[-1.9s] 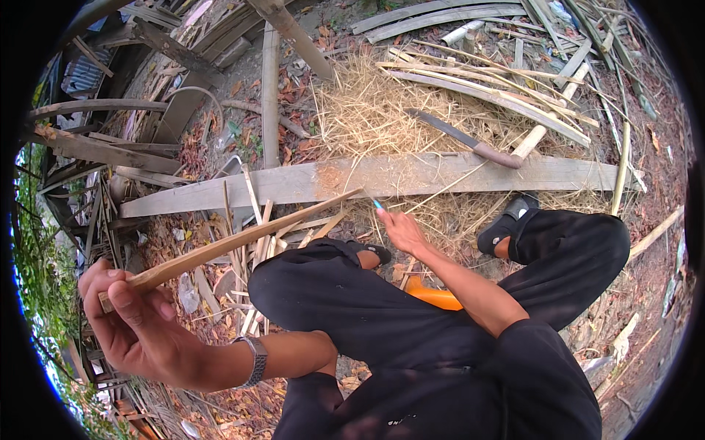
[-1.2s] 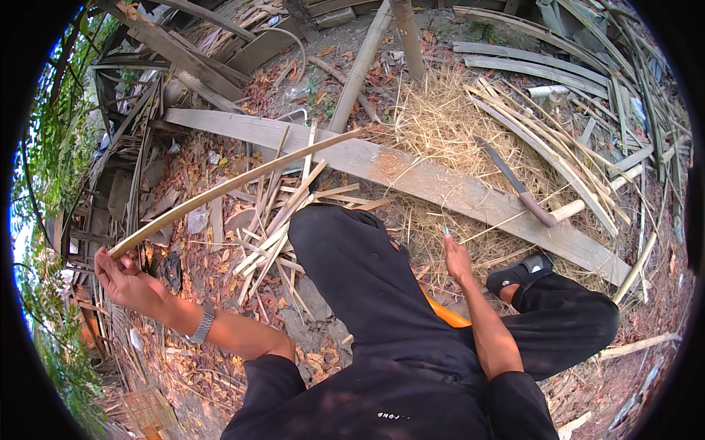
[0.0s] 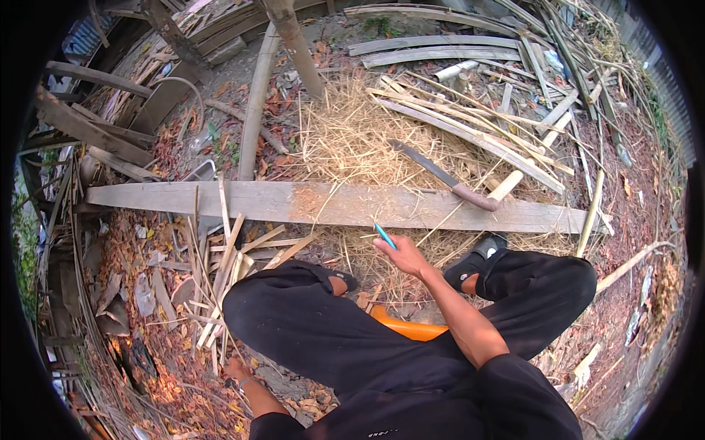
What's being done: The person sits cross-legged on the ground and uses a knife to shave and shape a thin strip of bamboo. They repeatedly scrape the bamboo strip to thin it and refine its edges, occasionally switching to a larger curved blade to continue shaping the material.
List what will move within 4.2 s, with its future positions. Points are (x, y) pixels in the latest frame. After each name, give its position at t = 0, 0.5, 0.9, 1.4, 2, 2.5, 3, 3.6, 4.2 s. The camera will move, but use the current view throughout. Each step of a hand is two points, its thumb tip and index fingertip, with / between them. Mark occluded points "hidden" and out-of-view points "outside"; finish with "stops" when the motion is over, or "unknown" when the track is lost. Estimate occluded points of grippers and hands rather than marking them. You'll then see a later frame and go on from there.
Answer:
wider bamboo strip with a node: (476, 134) (476, 134) (497, 136) (498, 141) (461, 62) (360, 206) (258, 176) (282, 174) (338, 149)
blue utility knife: (383, 234) (490, 142) (492, 150) (503, 149) (477, 107) (397, 204) (349, 227) (373, 232) (392, 227)
left hand: (236, 346)/(234, 346) (334, 382)/(352, 359) (330, 334)/(334, 298) (241, 237)/(226, 203) (219, 74)/(217, 60) (230, 93)/(207, 94) (140, 63)/(139, 50) (174, 88)/(184, 99) (215, 67)/(218, 68)
right hand: (388, 239)/(398, 252) (498, 152)/(498, 148) (503, 157)/(506, 153) (513, 152)/(513, 149) (464, 117)/(475, 115) (377, 229)/(395, 213) (339, 248)/(349, 228) (382, 237)/(385, 230) (386, 235)/(395, 233)

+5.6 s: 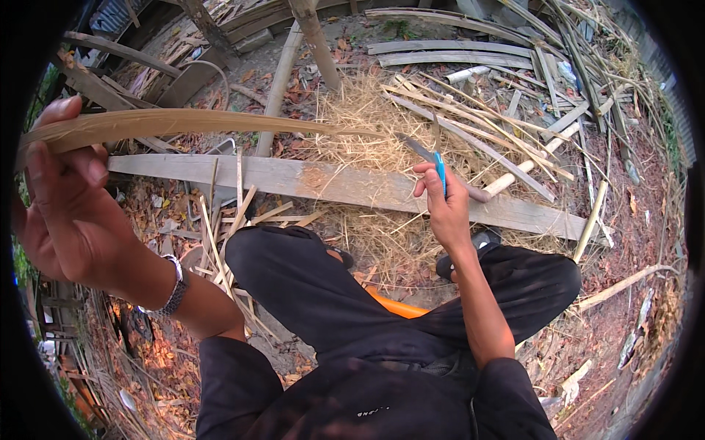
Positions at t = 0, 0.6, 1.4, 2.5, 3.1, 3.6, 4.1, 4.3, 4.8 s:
wider bamboo strip with a node: (237, 122) (332, 193) (350, 220) (356, 202) (328, 209) (254, 143) (296, 142) (291, 124) (367, 65)
blue utility knife: (439, 168) (388, 219) (389, 236) (378, 242) (370, 224) (379, 213) (373, 200) (367, 194) (406, 197)
right hand: (425, 173)/(417, 173) (386, 236)/(389, 231) (383, 258)/(399, 254) (377, 264)/(393, 262) (375, 239)/(388, 239) (373, 242)/(389, 240) (374, 215)/(385, 218) (368, 209)/(377, 212) (409, 206)/(403, 230)

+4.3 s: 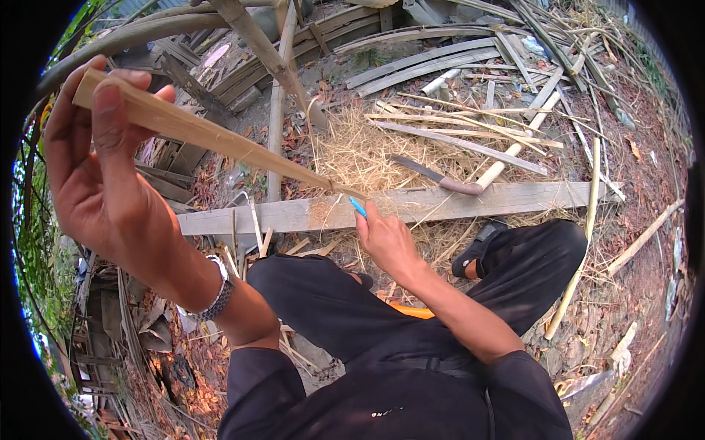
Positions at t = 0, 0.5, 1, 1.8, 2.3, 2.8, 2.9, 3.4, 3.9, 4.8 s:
wider bamboo strip with a node: (248, 152) (285, 111) (302, 121) (250, 202) (223, 241) (224, 306) (220, 279) (208, 284) (219, 268) (190, 267)
blue utility knife: (357, 206) (383, 199) (377, 199) (332, 202) (248, 290) (399, 249) (375, 245) (341, 255) (352, 242) (355, 219)
left hand: (106, 86)/(99, 69) outside (173, 2)/outside (71, 238)/(89, 219) (119, 345)/(80, 300) (158, 349)/(101, 321) (136, 315)/(96, 299) (135, 300)/(90, 295) (116, 309)/(81, 288) (118, 290)/(83, 269)
right hand: (359, 217)/(370, 219) (386, 204)/(389, 228) (376, 211)/(383, 218) (334, 215)/(346, 227) (254, 320)/(265, 295) (395, 253)/(406, 263) (378, 254)/(390, 266) (342, 265)/(364, 268) (355, 253)/(371, 258) (357, 230)/(374, 234)

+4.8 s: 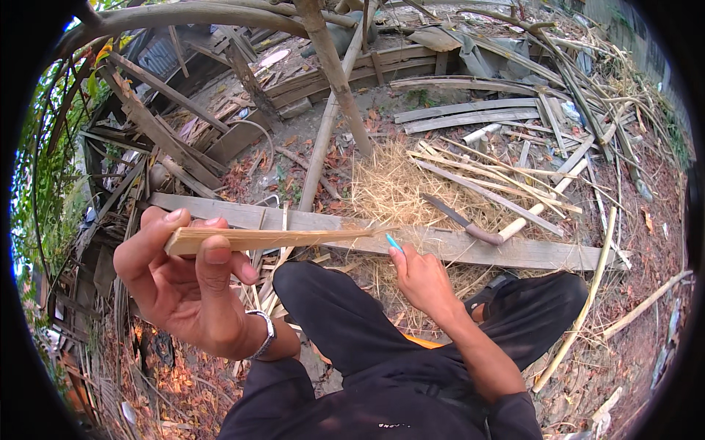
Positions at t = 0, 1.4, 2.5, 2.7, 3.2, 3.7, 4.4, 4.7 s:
wider bamboo strip with a node: (295, 238) (304, 191) (320, 156) (312, 165) (316, 172) (322, 169) (319, 163) (325, 168)
blue utility knife: (393, 243) (466, 241) stops
curved machete with wooden handle: (462, 221) (446, 183) (401, 247) (413, 255) (403, 256) (403, 252) (411, 238) (405, 249)
left hand: (205, 239)/(162, 208) (169, 166)/(174, 133) (199, 83)/(224, 65) (184, 63)/(215, 92) (186, 55)/(220, 72) (203, 55)/(234, 85) (202, 51)/(224, 49) (207, 50)/(227, 69)
right hand: (393, 253)/(404, 261) (453, 235)/(454, 234) (425, 296)/(425, 312) (431, 291)/(428, 305) (428, 295)/(430, 313) (425, 293)/(431, 305) (424, 310)/(428, 318) (431, 297)/(432, 324)

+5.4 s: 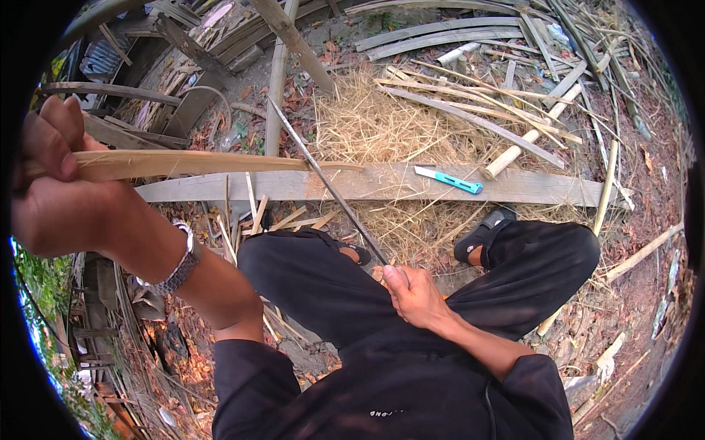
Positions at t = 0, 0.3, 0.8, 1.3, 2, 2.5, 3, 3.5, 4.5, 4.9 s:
wider bamboo strip with a node: (206, 160) (204, 165) (212, 156) (220, 166) (221, 187) (231, 178) (214, 175) (213, 175) (217, 176) (219, 192)
curved machete with wooden handle: (346, 209) (327, 188) (342, 186) (353, 203) (359, 199) (320, 184) (311, 184) (327, 188) (368, 193) (429, 140)
right hand: (382, 267)/(394, 296) (380, 269)/(391, 286) (390, 256)/(396, 288) (391, 245)/(396, 277) (383, 234)/(397, 270) (351, 239)/(368, 261) (356, 237)/(371, 264) (371, 233)/(384, 262) (390, 221)/(401, 239) (447, 153)/(452, 145)

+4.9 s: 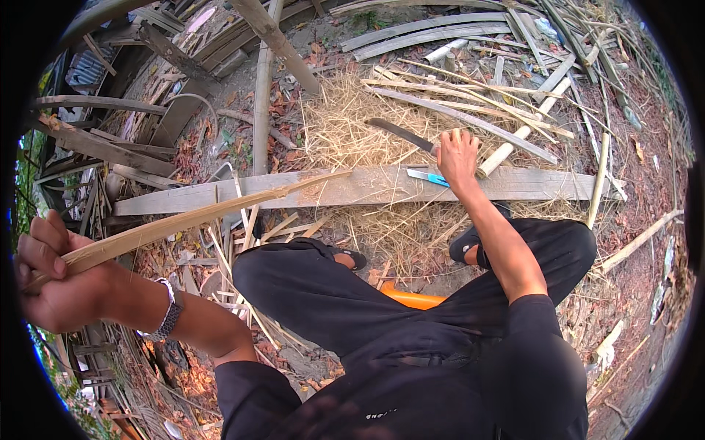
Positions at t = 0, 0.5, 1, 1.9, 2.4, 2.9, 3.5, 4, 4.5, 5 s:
wider bamboo strip with a node: (209, 212) (202, 219) (257, 257) (279, 229) (255, 219) (273, 219) (276, 210) (271, 211) (284, 196) (280, 206)
blue utility knife: (435, 179) (435, 179) (391, 210) (325, 250) (317, 260) (294, 264) (322, 246) (336, 238) (319, 261) (349, 214)
right hand: (438, 153)/(444, 144) (447, 186)/(445, 176) (409, 180)/(414, 178) (343, 249)/(355, 244) (334, 260)/(349, 252) (296, 283)/(312, 275) (335, 254)/(353, 253) (363, 233)/(376, 232) (313, 280)/(334, 269) (346, 216)/(359, 215)

